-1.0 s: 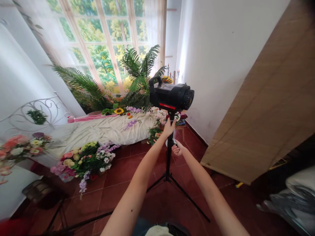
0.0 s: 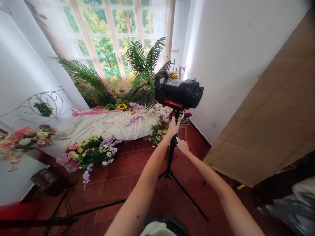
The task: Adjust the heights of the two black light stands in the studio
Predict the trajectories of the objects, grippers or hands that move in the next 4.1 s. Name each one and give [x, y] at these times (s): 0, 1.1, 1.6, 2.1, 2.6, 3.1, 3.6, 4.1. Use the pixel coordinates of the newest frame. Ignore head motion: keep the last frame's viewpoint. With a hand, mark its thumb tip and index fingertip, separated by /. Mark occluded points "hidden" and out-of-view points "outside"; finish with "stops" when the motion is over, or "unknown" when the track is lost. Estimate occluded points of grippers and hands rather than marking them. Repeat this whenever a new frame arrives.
black light stand with ZHEYU studio light: [174, 136] [174, 135] [173, 134] [170, 129] [174, 122] [179, 101] [179, 103] [179, 105]
left hand: [180, 119]/[179, 116] [180, 119]/[179, 116] [180, 118]/[178, 116] [176, 117]/[176, 116] [171, 136]/[169, 129] [179, 132]/[177, 137] stops
right hand: [175, 140]/[174, 144] [179, 141]/[180, 147] [176, 145]/[180, 145] [167, 136]/[169, 136] [167, 125]/[170, 128] [170, 103]/[173, 107] [173, 110]/[174, 108] [177, 140]/[178, 136]

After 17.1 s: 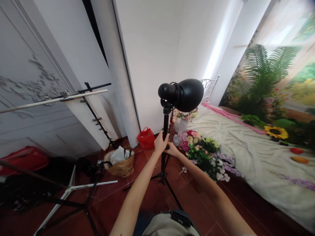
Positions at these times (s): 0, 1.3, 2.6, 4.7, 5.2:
black light stand with dome reflector lamp: [165, 128] [168, 105] stops
left hand: [168, 135]/[166, 132] [170, 142]/[168, 146] stops
right hand: [164, 151]/[164, 146] [158, 108]/[162, 112] [171, 145]/[172, 144] [170, 143]/[170, 147] [170, 143]/[171, 148]

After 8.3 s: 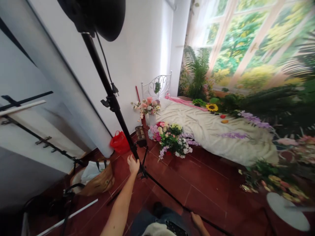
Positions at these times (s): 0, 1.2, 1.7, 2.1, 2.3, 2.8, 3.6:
black light stand with dome reflector lamp: [116, 107] [157, 170] stops

